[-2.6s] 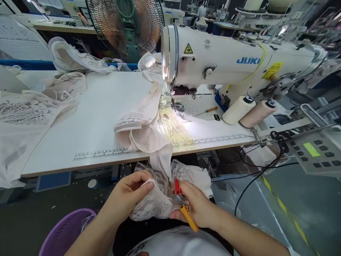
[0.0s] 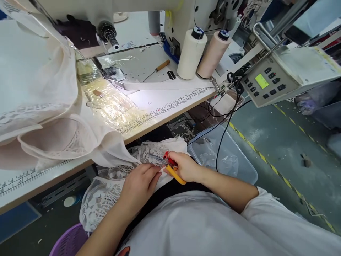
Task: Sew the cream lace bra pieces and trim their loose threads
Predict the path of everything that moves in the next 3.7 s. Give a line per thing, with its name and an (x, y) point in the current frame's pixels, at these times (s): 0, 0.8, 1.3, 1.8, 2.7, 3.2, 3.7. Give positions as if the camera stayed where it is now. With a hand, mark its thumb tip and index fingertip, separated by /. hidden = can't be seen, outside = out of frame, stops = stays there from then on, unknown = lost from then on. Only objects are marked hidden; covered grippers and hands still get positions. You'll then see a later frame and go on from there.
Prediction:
orange and red handled scissors: (170, 166) (178, 161) (178, 177) (177, 177) (175, 172) (183, 179) (242, 130)
cream lace bra: (107, 199) (108, 193) (99, 197) (99, 198) (100, 201) (129, 196) (128, 199)
left hand: (160, 172)/(162, 171) (159, 172)/(162, 174) (150, 176)/(151, 179) (149, 176)/(149, 179) (146, 172)/(146, 175) (93, 225)/(92, 199) (120, 229)/(123, 208)
right hand: (164, 173)/(168, 168) (166, 175)/(176, 161) (171, 194)/(178, 176) (169, 195)/(178, 177) (167, 178)/(176, 171) (165, 198)/(169, 186) (216, 135)/(218, 134)

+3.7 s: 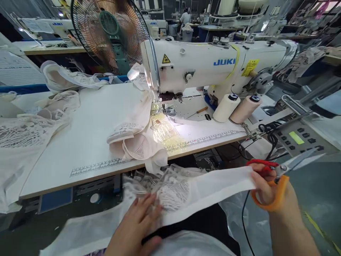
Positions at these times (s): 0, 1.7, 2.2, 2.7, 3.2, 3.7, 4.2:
orange and red handled scissors: (276, 176) (161, 205) (173, 223) (171, 183) (166, 198) (156, 178) (151, 181)
cream lace bra: (160, 203) (183, 181) (183, 181) hidden hidden hidden hidden
cream lace bra: (133, 137) hidden (147, 208) (137, 223) (162, 216) (167, 204) (165, 203)
cream lace bra: (139, 75) (117, 124) (116, 125) (134, 125) stops
right hand: (247, 172)/(250, 173) (158, 219)/(153, 214) (176, 245)/(170, 234) (177, 190)/(175, 188) (170, 201)/(172, 198) (167, 186)/(171, 177) (163, 186)/(167, 182)

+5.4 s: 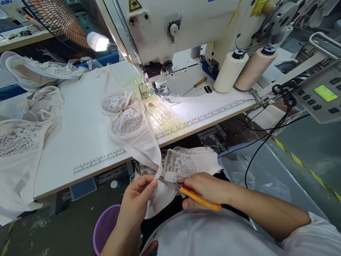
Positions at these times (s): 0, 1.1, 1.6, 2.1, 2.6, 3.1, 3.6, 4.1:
orange and red handled scissors: (185, 191) (183, 177) (208, 163) (180, 186) (180, 185) (191, 187) (200, 167) (193, 168)
cream lace bra: (163, 193) (170, 195) (164, 183) (165, 192) (156, 195) (160, 197) (172, 195) (172, 197)
left hand: (158, 181)/(157, 183) (170, 186)/(165, 178) (150, 185)/(152, 186) (165, 190)/(168, 193) (143, 202)/(148, 199) (137, 194)/(142, 193) (166, 179)/(168, 165) (174, 177)/(176, 175)
right hand: (180, 211)/(192, 197) (173, 189)/(177, 179) (200, 166)/(201, 163) (181, 194)/(179, 183) (181, 192)/(186, 187) (185, 191)/(194, 188) (183, 180)/(185, 171) (176, 178)/(181, 171)

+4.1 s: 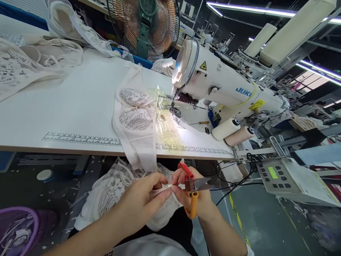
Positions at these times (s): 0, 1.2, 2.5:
orange and red handled scissors: (192, 188) (180, 199) (179, 201)
cream lace bra: (160, 210) (151, 210) (149, 211)
left hand: (169, 190)/(168, 190) (166, 185)/(155, 195) (164, 186)/(154, 192)
right hand: (172, 191)/(180, 186) (181, 223)/(182, 209) (172, 210)/(180, 210)

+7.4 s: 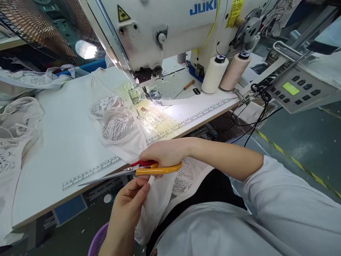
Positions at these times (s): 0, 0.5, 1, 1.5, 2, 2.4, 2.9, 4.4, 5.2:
orange and red handled scissors: (139, 169) (138, 170) (140, 166) (177, 186) (170, 187) (178, 173) (195, 162) (180, 189) (193, 188)
cream lace bra: (163, 196) (164, 195) (163, 194) (154, 198) (152, 201) (163, 197) (163, 191) (155, 210) (157, 200)
left hand: (151, 182)/(149, 188) (151, 181)/(147, 186) (152, 180)/(150, 183) (145, 181)/(147, 188) (146, 182)/(144, 194) (157, 185)/(154, 179) (151, 189)/(153, 189) unknown
right hand: (156, 176)/(154, 167) (153, 174)/(155, 167) (149, 176)/(153, 166) (175, 208)/(185, 192) (167, 209)/(176, 195) (168, 188)/(171, 175) (190, 168)/(185, 162) (193, 189)/(185, 187) (192, 194)/(195, 190)

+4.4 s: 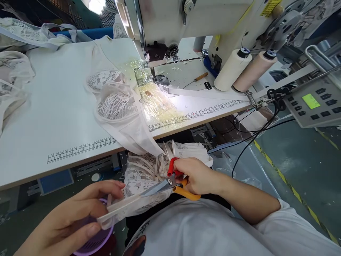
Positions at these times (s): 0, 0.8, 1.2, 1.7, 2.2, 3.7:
orange and red handled scissors: (174, 182) (186, 183) (204, 162) (199, 162) (189, 161) (189, 172)
cream lace bra: (144, 199) (148, 189) (172, 187) (172, 187) (166, 192) (160, 194)
right hand: (186, 184)/(180, 181) (184, 189)/(188, 186) (185, 174)/(189, 166) (179, 170)/(184, 163) (184, 181)/(185, 168) (181, 188)/(194, 176)

